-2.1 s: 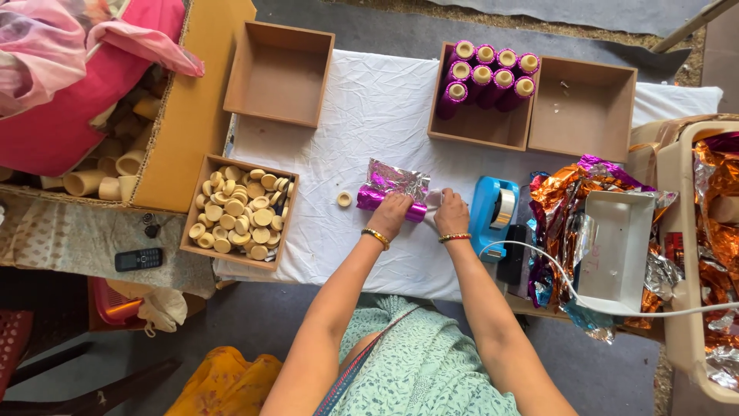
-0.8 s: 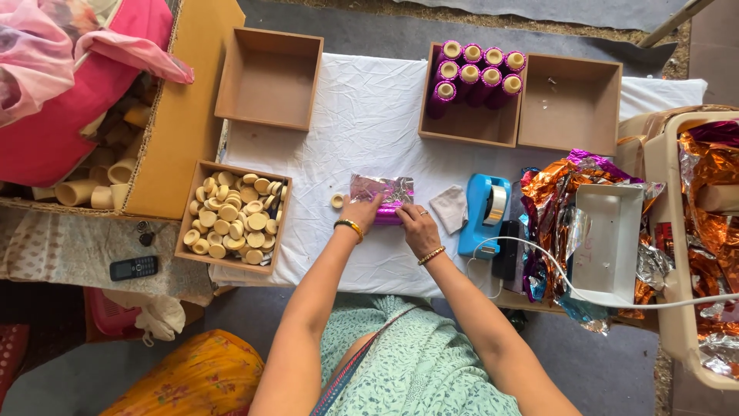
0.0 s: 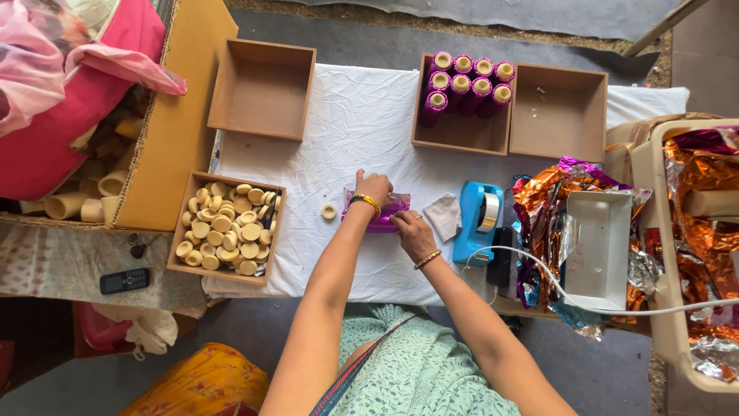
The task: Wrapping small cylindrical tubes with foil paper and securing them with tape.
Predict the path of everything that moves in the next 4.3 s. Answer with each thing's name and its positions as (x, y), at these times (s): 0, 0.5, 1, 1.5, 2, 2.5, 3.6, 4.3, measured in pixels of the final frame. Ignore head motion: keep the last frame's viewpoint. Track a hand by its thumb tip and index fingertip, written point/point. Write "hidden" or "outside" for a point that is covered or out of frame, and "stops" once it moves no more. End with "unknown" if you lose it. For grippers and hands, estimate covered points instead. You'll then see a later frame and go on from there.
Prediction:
left hand: (388, 200)/(389, 195) (388, 212)/(390, 215) (384, 218)/(390, 219) (385, 217)/(389, 217) (385, 216)/(387, 218) (377, 224)/(378, 215) (375, 222)/(379, 221) (375, 217)/(377, 216)
right hand: (398, 231)/(390, 216) (397, 228)/(399, 218) (396, 229)/(400, 200) (401, 227)/(399, 216) (398, 224)/(398, 219) (399, 221)/(399, 217) (397, 220)/(397, 218) (399, 225)/(396, 209)

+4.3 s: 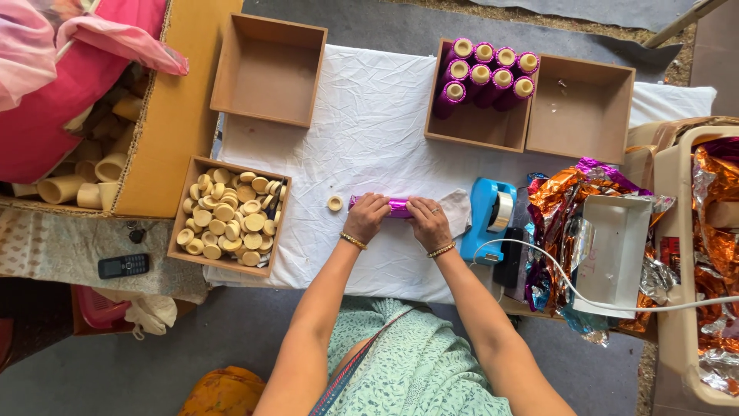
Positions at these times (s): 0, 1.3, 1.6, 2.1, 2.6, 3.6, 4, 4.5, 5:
purple foil-wrapped tube: (388, 207) (386, 205) (386, 206) (382, 212) (392, 216) (402, 220) (402, 221) (401, 223) (395, 219)
left hand: (384, 209)/(387, 209) (383, 207)/(390, 198) (385, 216)/(383, 201) (351, 208)/(340, 197) (401, 237)/(400, 208) (400, 220)/(398, 215) (399, 218)/(398, 214) (399, 219)/(399, 218) (395, 221)/(400, 211)
right hand: (409, 218)/(408, 202) (399, 208)/(393, 191) (401, 208)/(393, 192) (387, 226)/(392, 200) (398, 228)/(395, 210) stops

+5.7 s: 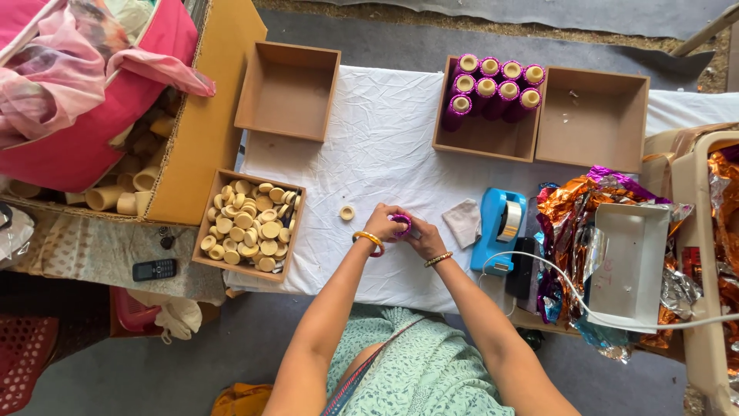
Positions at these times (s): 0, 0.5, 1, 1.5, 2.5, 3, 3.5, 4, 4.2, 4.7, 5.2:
purple foil-wrapped tube: (401, 225) (401, 225) (402, 225) (402, 222) (420, 215) stops
round beige end cap: (346, 214) (346, 214) (346, 214) (346, 214) hidden hidden (414, 210) stops
left hand: (403, 225)/(405, 215) (406, 229)/(410, 217) (408, 225)/(407, 216) (408, 222)/(401, 206) (417, 214)/(416, 198) (417, 209)/(418, 205) (413, 212)/(415, 205) (416, 207)/(413, 185) (438, 203)/(439, 173) (439, 205)/(437, 174) (393, 238)/(379, 202)
right hand: (401, 237)/(402, 210) (402, 236)/(403, 212) (400, 238)/(406, 205) (394, 231)/(403, 208) (408, 217)/(414, 195) (411, 216)/(415, 194) (406, 219)/(413, 195) (407, 218)/(413, 196) (410, 215)/(412, 201) (409, 218)/(413, 200) (406, 221)/(414, 195)

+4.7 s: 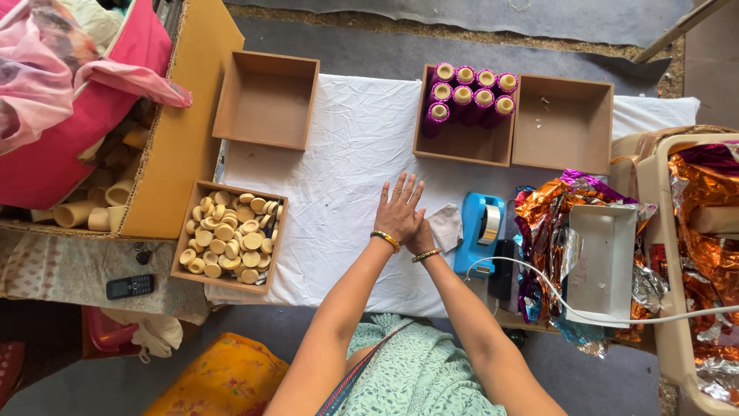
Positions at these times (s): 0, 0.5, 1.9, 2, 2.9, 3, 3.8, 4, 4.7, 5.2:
purple foil-wrapped tube: (401, 217) (401, 216) (464, 121) (464, 121) stops
round beige end cap: (400, 213) (400, 212) (464, 115) stops
left hand: (423, 209)/(420, 179) (380, 244)/(365, 209) (386, 264)/(374, 213) (387, 264)/(375, 213) (385, 265)/(375, 214) (378, 265)/(376, 222) (380, 317)/(376, 308) (333, 297)/(333, 288) (398, 322)/(406, 305) (273, 230)/(275, 229)
right hand: (395, 223)/(399, 206) (392, 227)/(399, 200) (453, 132)/(477, 118) (453, 132)/(477, 117) (407, 275)/(399, 252) (416, 283)/(409, 260) (413, 286)/(408, 259) (415, 287)/(411, 260) (416, 285)/(411, 257) (421, 292)/(416, 264)

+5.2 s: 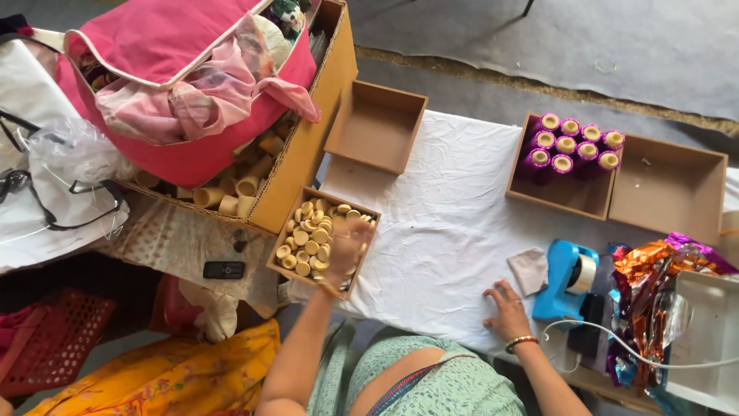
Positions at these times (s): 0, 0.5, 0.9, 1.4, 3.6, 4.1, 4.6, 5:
left hand: (370, 232)/(372, 231) (214, 180)/(214, 184) (201, 147)/(190, 134) (285, 161)/(280, 148) unknown
right hand: (487, 324)/(486, 295) (487, 314)/(487, 286) (491, 315)/(492, 285) (496, 314)/(495, 285) (419, 243)/(420, 244) (422, 239)/(425, 237) (418, 267)/(419, 268) (499, 347)/(490, 341)

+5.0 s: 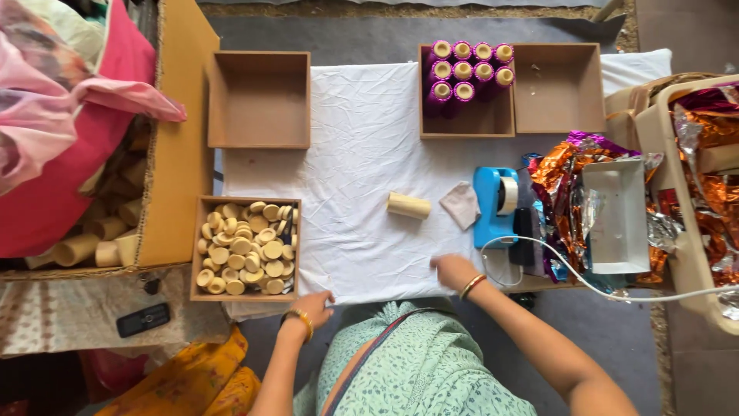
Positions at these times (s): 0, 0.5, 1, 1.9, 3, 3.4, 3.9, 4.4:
small pale cloth: (460, 205) (458, 202) (369, 237) (379, 180) hidden hidden (350, 202) (382, 205)
bare cardboard tube: (409, 206) (409, 206) (403, 203) (406, 202) (397, 202) (397, 207) (385, 209) (387, 213)
left hand: (333, 312)/(331, 302) (415, 257)/(419, 247) (336, 226)/(361, 212) (417, 208)/(412, 187) (394, 201)/(397, 185) (394, 204)/(395, 194) (381, 209)/(381, 195) (384, 211)/(381, 198)
right hand: (443, 271)/(435, 268) (453, 210)/(456, 209) (403, 217)/(400, 193) (413, 207)/(415, 207) (398, 208)/(403, 207) (396, 214)/(402, 208) (396, 217)/(401, 213) (398, 222)/(403, 216)

